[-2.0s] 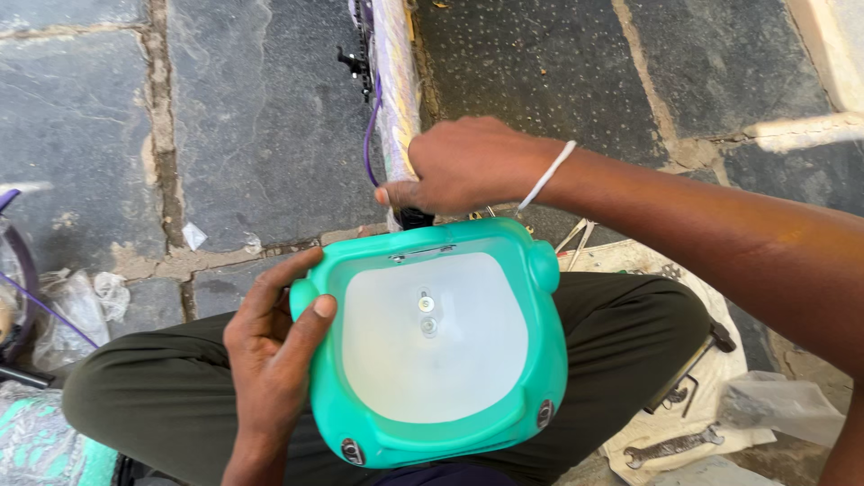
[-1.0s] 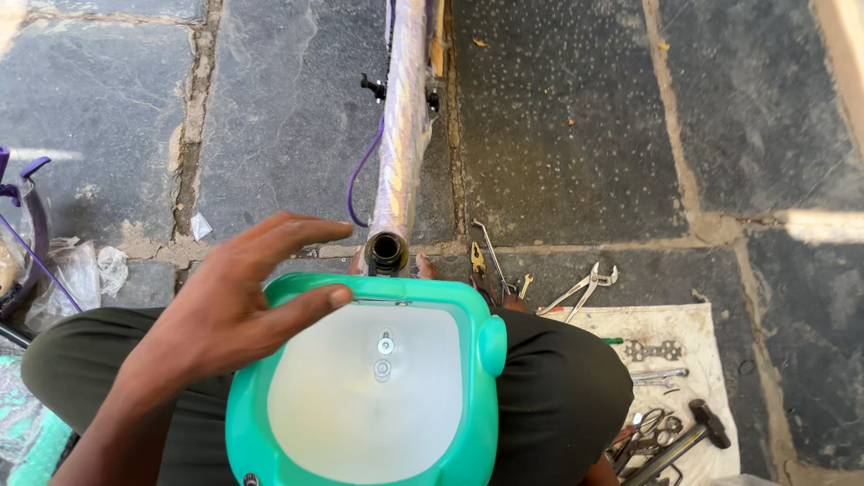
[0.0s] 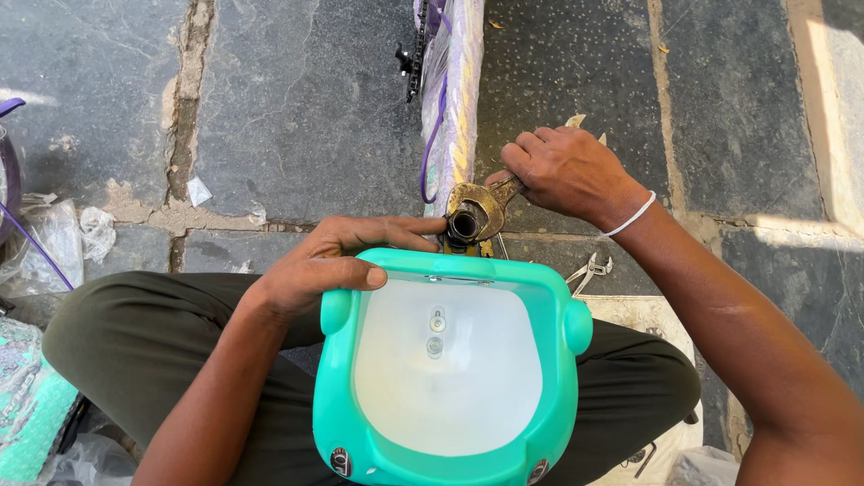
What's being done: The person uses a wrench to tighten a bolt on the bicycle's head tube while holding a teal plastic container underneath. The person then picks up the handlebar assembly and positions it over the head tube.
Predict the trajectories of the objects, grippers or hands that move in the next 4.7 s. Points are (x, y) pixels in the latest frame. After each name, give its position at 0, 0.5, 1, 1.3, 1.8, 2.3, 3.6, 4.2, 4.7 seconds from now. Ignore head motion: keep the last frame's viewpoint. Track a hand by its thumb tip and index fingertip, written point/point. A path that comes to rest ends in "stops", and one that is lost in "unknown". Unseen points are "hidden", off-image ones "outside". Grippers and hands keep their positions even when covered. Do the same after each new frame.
teal plastic bicycle basket: (448, 367) (451, 354) (448, 347) (452, 348) (453, 354) (449, 354) (457, 361) (491, 349) (495, 347)
large double open-ended wrench: (531, 171) (566, 205) (505, 148) (563, 211) (528, 156) (571, 232) hidden hidden (593, 246)
black head tube lock nut: (463, 224) (461, 216) (463, 211) (464, 213) (470, 213) (466, 214) (445, 220) (454, 223) (450, 234)
left hand: (375, 285)/(428, 252) (378, 279)/(427, 245) (374, 271)/(426, 241) (374, 274)/(428, 238) (376, 270)/(433, 237) (371, 270)/(426, 239) (447, 246)/(468, 173) (457, 255)/(478, 184) (447, 263)/(466, 192)
right hand: (495, 180)/(525, 165) (553, 203)/(581, 210) (476, 153)/(506, 137) (552, 203)/(572, 216) (498, 160)/(529, 150) (569, 221)/(588, 226) (561, 266)/(535, 273) (533, 266)/(508, 274) (627, 230)/(593, 236)

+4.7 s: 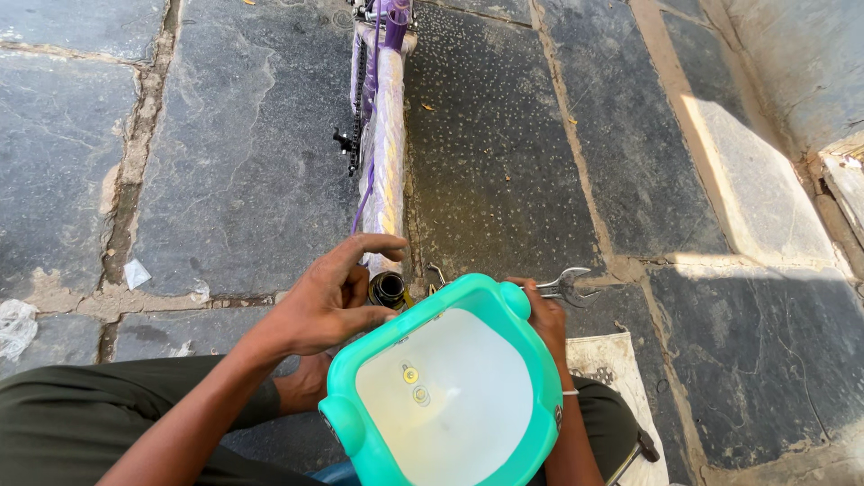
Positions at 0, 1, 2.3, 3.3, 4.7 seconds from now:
teal plastic bicycle basket: (445, 392) (445, 388) (457, 385) (424, 397) (415, 410)
large double open-ended wrench: (529, 290) (546, 306) (539, 302) stops
black head tube lock nut: (389, 286) (394, 278) (406, 276) (400, 277) (407, 278)
left hand: (393, 316)/(406, 250) (400, 308)/(402, 236) (402, 291)/(412, 230) (391, 293)/(404, 217) (407, 286)/(413, 238)
right hand: (555, 273)/(528, 281) (574, 275)/(550, 291) (565, 273)/(541, 289) (575, 285)/(559, 288) (573, 282)/(559, 284)

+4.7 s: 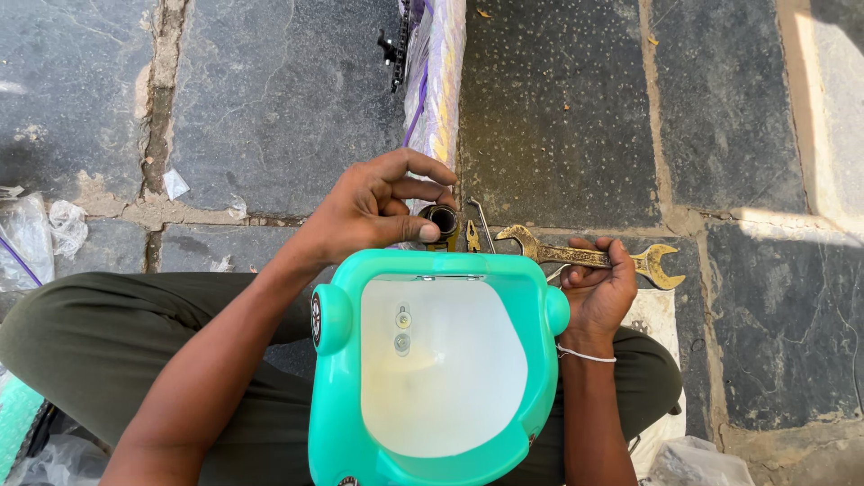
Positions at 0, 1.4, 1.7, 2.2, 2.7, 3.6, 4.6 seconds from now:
teal plastic bicycle basket: (436, 367) (458, 361) (454, 365) (440, 362) (446, 363) (463, 352) (446, 355)
large double open-ended wrench: (583, 257) (545, 164) (493, 150) (554, 170) (544, 106) (560, 121) (698, 179)
left hand: (441, 232)/(453, 177) (410, 335)/(410, 313) (408, 333)/(409, 312) (404, 331)/(405, 312) (406, 330)/(409, 312) (415, 319)/(419, 305) (392, 200)/(402, 174)
right hand: (622, 244)/(605, 244) (585, 121)/(567, 138) (516, 97)/(501, 118) (611, 130)/(583, 153) (587, 32)/(550, 84) (527, 138)/(523, 166) (783, 190)/(710, 181)

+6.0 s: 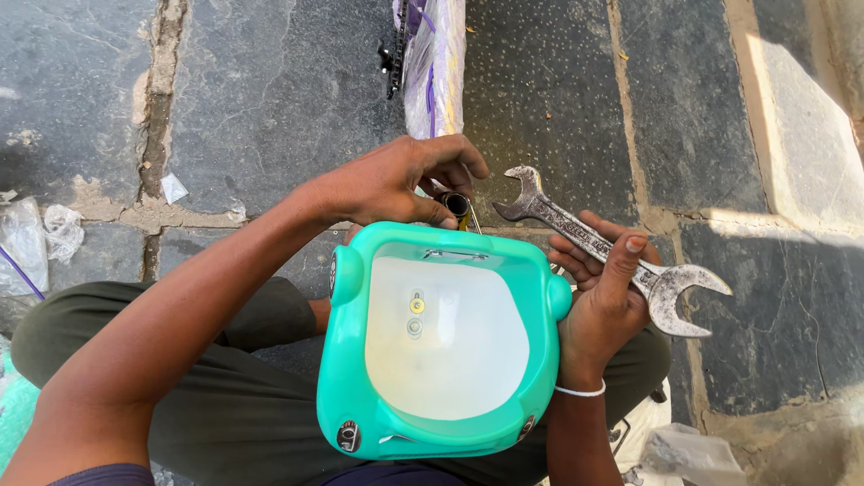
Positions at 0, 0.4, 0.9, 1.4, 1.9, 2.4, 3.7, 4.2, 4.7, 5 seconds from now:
teal plastic bicycle basket: (441, 337) (437, 337) (443, 320) (452, 306) (444, 313) (450, 319) (429, 335) (416, 330) (407, 328) (421, 329)
large double open-ended wrench: (601, 248) (607, 196) (502, 124) (527, 143) (534, 146) (552, 214) (510, 248) stops
left hand: (451, 224)/(479, 175) (446, 206)/(479, 155) (391, 277)/(430, 222) (393, 272)/(434, 218) (386, 261)/(433, 217) (388, 271)/(430, 223) (441, 227)/(435, 181) (456, 223)/(436, 187) (442, 216)/(464, 199) (451, 219)/(453, 175)
right hand: (641, 240)/(608, 227) (666, 186)/(631, 189) (530, 59)/(510, 97) (555, 100)/(543, 120) (579, 100)/(556, 126) (597, 191)/(572, 203) (546, 235)/(530, 245) (544, 231)/(530, 241) (539, 230)/(525, 240) (537, 230)/(522, 240)

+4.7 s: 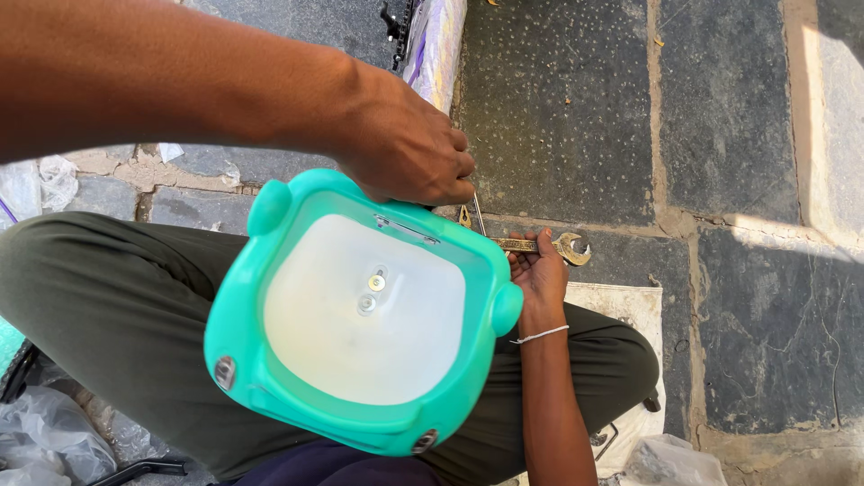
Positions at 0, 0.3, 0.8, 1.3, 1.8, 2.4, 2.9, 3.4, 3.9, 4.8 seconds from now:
teal plastic bicycle basket: (362, 311) (378, 314) (360, 306) (348, 314) (348, 312) (391, 307) (355, 263) (366, 261) (373, 242) (386, 268)
large double open-ended wrench: (510, 244) (516, 242) (508, 241) (502, 245) (498, 247) (538, 142) (500, 145) (480, 109) (504, 132) (514, 114)
black head tube lock nut: (436, 182) (435, 180) (435, 191) (435, 201) (435, 199) (407, 166) (399, 149) (410, 151) (412, 145) (412, 131)
left hand: (413, 195)/(441, 179) (422, 199)/(432, 152) (393, 186)/(430, 163) (450, 205)/(413, 166) (434, 206)/(447, 174) (310, 228)/(352, 194) (293, 204)/(339, 175) (297, 198)/(348, 170) (302, 190)/(355, 174) (305, 191)/(365, 167)
right hand: (548, 228)/(532, 237) (545, 227)/(528, 236) (544, 226)/(526, 234) (547, 226)/(528, 232) (543, 228)/(525, 236) (565, 109)/(559, 110) (533, 121)/(527, 120) (508, 69)/(494, 72) (539, 99)/(527, 102) (552, 85)/(536, 84)

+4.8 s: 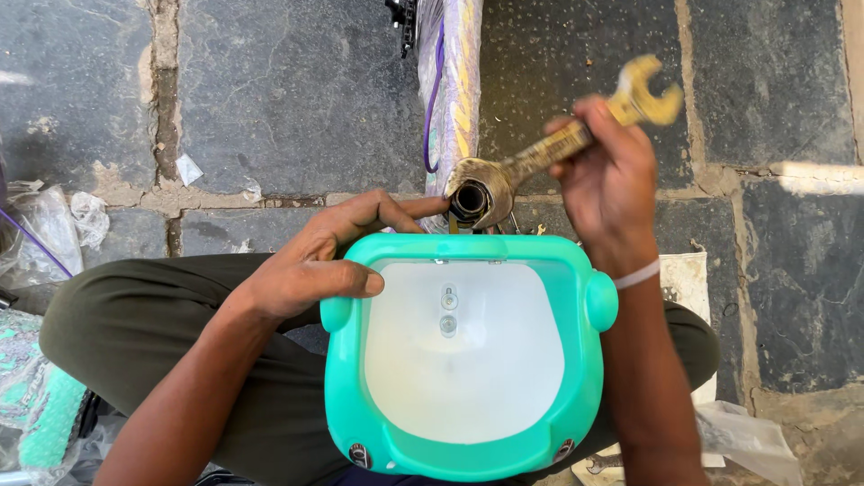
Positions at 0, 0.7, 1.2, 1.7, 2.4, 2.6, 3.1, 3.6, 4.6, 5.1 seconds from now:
teal plastic bicycle basket: (463, 354) (459, 354) (449, 355) (450, 348) (438, 354) (441, 359) (447, 340) (442, 359) (450, 353) (460, 339)
large double open-ended wrench: (562, 143) (565, 135) (572, 128) (525, 112) (564, 129) (540, 115) (576, 162) (542, 124) (536, 117) (574, 119)
black head tube lock nut: (470, 200) (467, 201) (457, 202) (457, 196) (448, 205) (451, 206) (458, 194) (455, 203) (461, 199) (462, 186)
left hand: (370, 287)/(420, 238) (366, 288)/(418, 239) (360, 285)/(410, 237) (363, 283)/(411, 240) (353, 288)/(406, 240) (354, 290)/(405, 243) (362, 288)/(410, 244) (349, 288)/(406, 240) (357, 279)/(411, 235) (360, 276)/(410, 230)
right hand: (605, 111)/(586, 110) (606, 94)/(592, 98) (612, 87)/(602, 95) (556, 60)/(540, 71) (601, 90)/(589, 94) (569, 63)/(554, 70) (623, 132)/(604, 132) (575, 84)/(566, 87) (564, 69)/(552, 76) (614, 77)/(605, 82)

